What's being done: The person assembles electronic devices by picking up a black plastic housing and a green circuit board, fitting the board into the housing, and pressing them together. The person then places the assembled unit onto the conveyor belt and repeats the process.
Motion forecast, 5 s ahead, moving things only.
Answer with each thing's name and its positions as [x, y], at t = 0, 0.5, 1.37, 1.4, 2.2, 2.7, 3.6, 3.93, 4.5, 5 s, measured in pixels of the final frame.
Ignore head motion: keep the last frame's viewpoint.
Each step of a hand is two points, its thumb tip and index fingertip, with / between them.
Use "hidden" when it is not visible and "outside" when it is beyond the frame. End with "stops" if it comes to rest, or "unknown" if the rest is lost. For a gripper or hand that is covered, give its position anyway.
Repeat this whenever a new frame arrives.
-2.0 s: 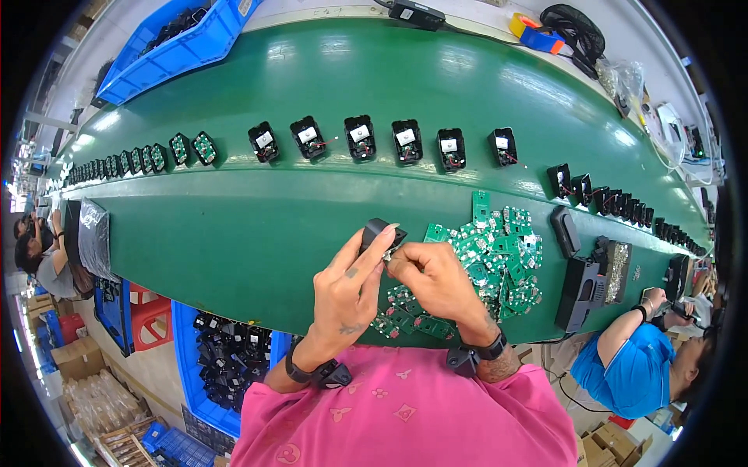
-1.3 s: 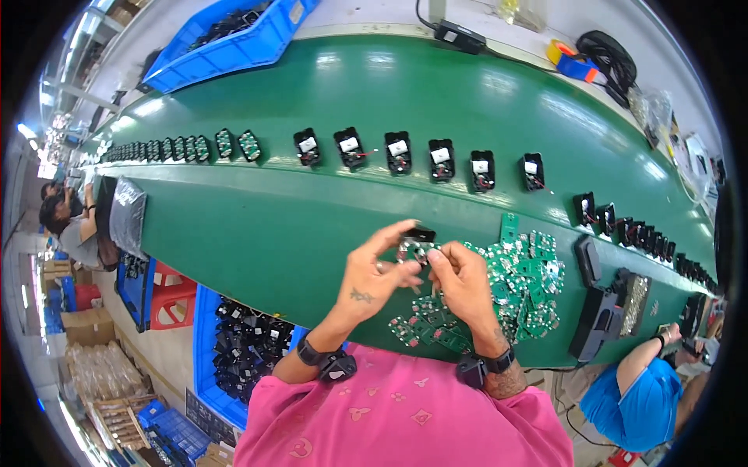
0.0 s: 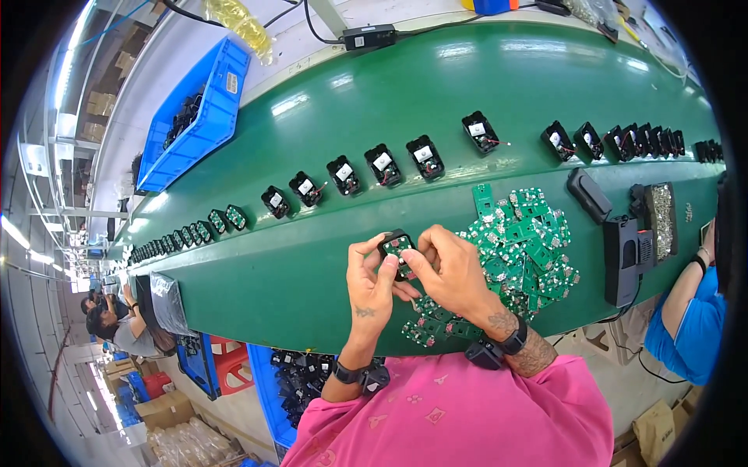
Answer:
black plastic housing: [397, 253] [402, 252] [459, 240] [458, 238] [252, 203] [247, 208] stops
green circuit board: [399, 256] [403, 254] [460, 245] [459, 243] [252, 202] [246, 208] stops
black plastic housing: [276, 202] [276, 202] [276, 202] [276, 202] [276, 202] [278, 207] [392, 249] [403, 244] [413, 247] [424, 246]
green circuit board: hidden hidden hidden hidden hidden [480, 275] [420, 269] [412, 262] [416, 269] [420, 261]
left hand: [393, 257]/[383, 238] [393, 249]/[386, 239] [435, 241]/[434, 218] [438, 240]/[438, 218] [252, 210]/[240, 197] [293, 216]/[271, 194] [392, 265]/[404, 255] [405, 270]/[411, 256] [418, 284]/[407, 235] [430, 270]/[420, 230]
right hand: [410, 254]/[419, 248] [413, 252]/[405, 226] [447, 245]/[441, 220] [449, 244]/[444, 217] [456, 276]/[452, 240] [490, 222]/[482, 223] [420, 271]/[410, 269] [417, 266]/[419, 269] [423, 276]/[436, 263] [425, 268]/[422, 256]

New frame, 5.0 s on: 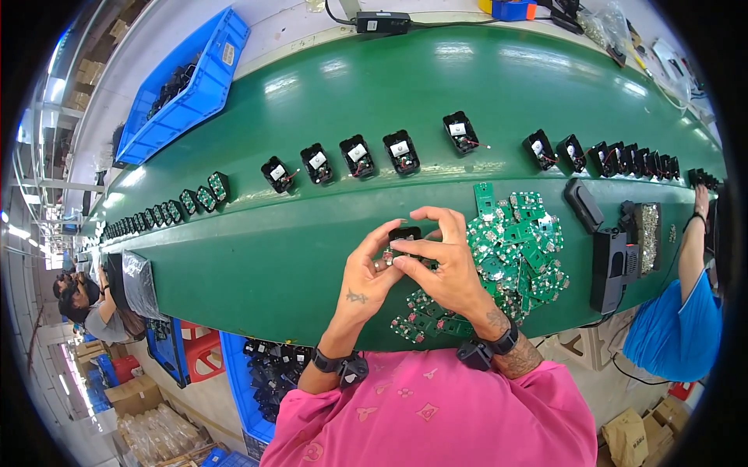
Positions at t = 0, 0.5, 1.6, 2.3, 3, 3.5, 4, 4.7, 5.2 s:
black plastic housing: [404, 239] [396, 227] [406, 243] [401, 242] [423, 240] [422, 243] [418, 251] [415, 251] [285, 226]
green circuit board: [397, 255] [400, 238] [409, 259] [401, 256] [422, 265] [423, 248] [419, 252] [415, 254] [311, 223]
left hand: [407, 264]/[399, 222] [403, 250]/[389, 215] [395, 271]/[405, 243] [410, 267]/[401, 223] [419, 258]/[422, 227] [409, 259]/[406, 220] [410, 243]/[407, 223] [406, 247]/[401, 231] [285, 226]/[298, 214]
right hand: [403, 262]/[400, 249] [409, 252]/[408, 244] [417, 269]/[419, 269] [422, 246]/[425, 250] [428, 253]/[437, 267] [429, 245]/[437, 257] [428, 249]/[423, 208] [419, 246]/[410, 223] [417, 255]/[413, 228]

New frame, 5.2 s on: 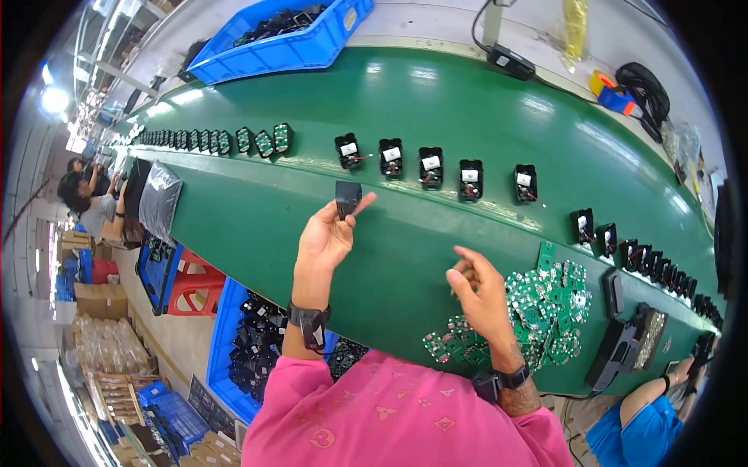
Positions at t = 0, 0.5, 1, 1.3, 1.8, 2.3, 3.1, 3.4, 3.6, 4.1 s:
black plastic housing: [283, 138] [283, 138] [283, 138] [284, 133] [460, 267] [500, 277] [504, 295] [497, 273] [485, 266] [508, 275]
green circuit board: [282, 138] [282, 138] [282, 138] [285, 133] [460, 267] [498, 287] [499, 282] [500, 280] [486, 269] hidden
black plastic housing: [348, 198] [314, 162] [321, 146] stops
green circuit board: [376, 206] [314, 162] [321, 146] stops
left hand: [338, 199]/[355, 193] [312, 160]/[311, 152] [289, 144]/[280, 106] [282, 152]/[279, 121] [456, 299]/[450, 241] [473, 286]/[473, 252] [482, 304]/[490, 283] [470, 271]/[473, 245] [461, 265]/[466, 241] [477, 289]/[486, 267]
right hand: [452, 276]/[457, 250] [456, 283]/[457, 270] [455, 286]/[457, 273] [457, 287]/[458, 274] [466, 273]/[465, 246] [484, 288]/[493, 257] [474, 306]/[491, 289] [476, 290]/[494, 250] [463, 305]/[486, 245] [485, 292]/[497, 251]

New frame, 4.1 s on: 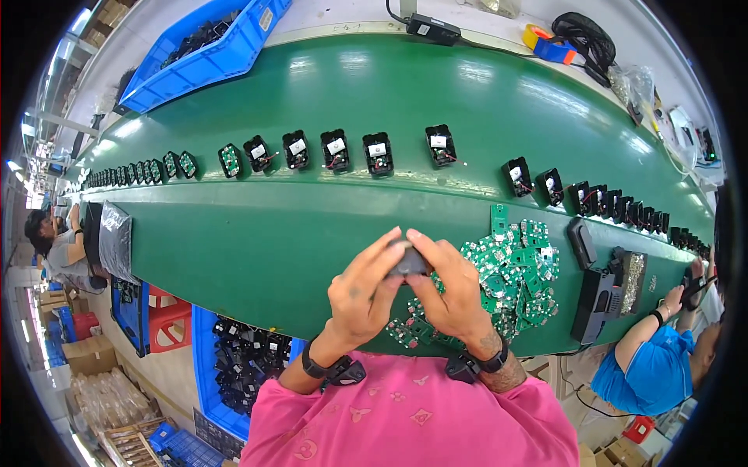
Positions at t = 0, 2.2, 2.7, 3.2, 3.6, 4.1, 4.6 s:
black plastic housing: [406, 259] [208, 162] stops
black plastic housing: [258, 153] [387, 250] [422, 251] [437, 253] [436, 245] [452, 239] [458, 241]
green circuit board: hidden [431, 292] [431, 283] [437, 265] [438, 254] [450, 251] [452, 260]
left hand: [399, 275]/[401, 250] [393, 277]/[396, 273] [424, 277]/[422, 273] [430, 283]/[423, 228] [431, 267]/[420, 226] [439, 264]/[437, 217] [433, 268]/[450, 226]
right hand: [411, 275]/[412, 230] [438, 301]/[431, 272] [440, 284]/[439, 260] [444, 272]/[450, 250] [445, 271]/[446, 256] [464, 261]/[466, 261] [455, 277]/[461, 279]

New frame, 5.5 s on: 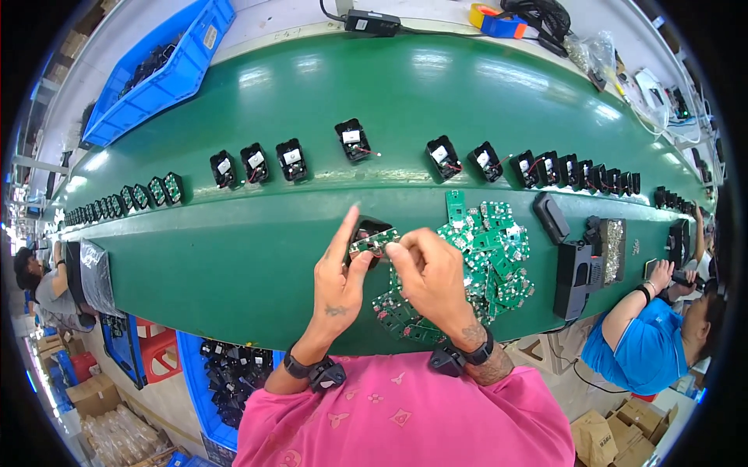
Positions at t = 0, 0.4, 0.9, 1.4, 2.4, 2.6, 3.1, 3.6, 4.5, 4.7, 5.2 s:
black plastic housing: [372, 235] [374, 255] [384, 246] [381, 251] [394, 249] [387, 252] [390, 245] [368, 242] [200, 176] stops
green circuit board: [374, 242] [381, 257] [388, 264] [386, 266] [397, 254] [388, 253] [390, 247] [368, 244] [199, 177] stops
black plastic housing: [223, 169] [223, 169] [223, 169] [223, 169] [223, 169] [223, 169] [223, 169] [223, 169] [223, 169] [223, 164] [337, 243]
left hand: [368, 253]/[360, 213] [392, 273]/[385, 229] [395, 256]/[393, 216] [390, 251]/[392, 211] [378, 266]/[380, 223] [379, 249]/[379, 225] [379, 241]/[379, 223] [361, 240]/[356, 222] [216, 181]/[205, 141] [226, 177]/[214, 144] [327, 259]/[338, 246]
right hand: [393, 250]/[402, 256] [399, 253]/[405, 257] [408, 245]/[421, 265] [405, 255]/[419, 268] [398, 249]/[410, 260] [397, 247]/[406, 244] [398, 238]/[391, 212] [374, 235]/[366, 214] [445, 262]/[446, 244] [428, 269]/[426, 246] [418, 251]/[413, 228]

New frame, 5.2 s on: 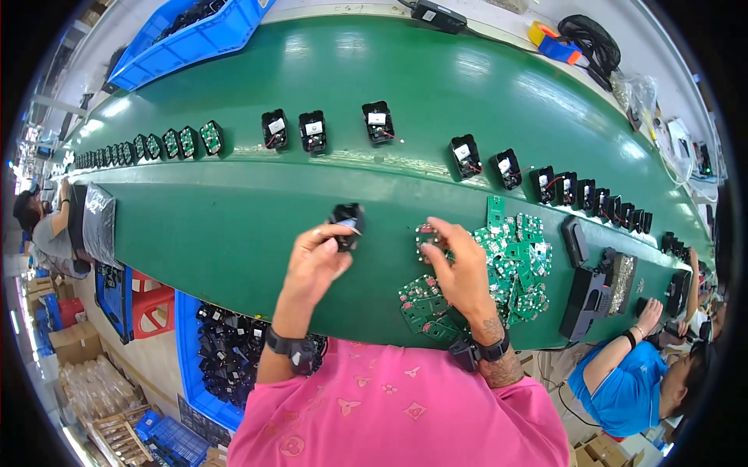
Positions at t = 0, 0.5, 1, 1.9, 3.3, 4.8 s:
black plastic housing: [346, 225] [394, 228] [397, 225] [413, 223] [431, 236] [446, 233]
green circuit board: [429, 243] [417, 246] [413, 254] [416, 237] [427, 254] [442, 249]
left hand: [332, 240]/[346, 229] [398, 257]/[405, 247] [400, 258]/[409, 240] [414, 249]/[406, 205] [417, 263]/[435, 228] [422, 247]/[437, 212]
right hand: [428, 249]/[427, 223] [427, 254]/[425, 230] [423, 256]/[418, 242] [418, 258]/[418, 248] [435, 267]/[440, 269] [450, 246]/[451, 259]

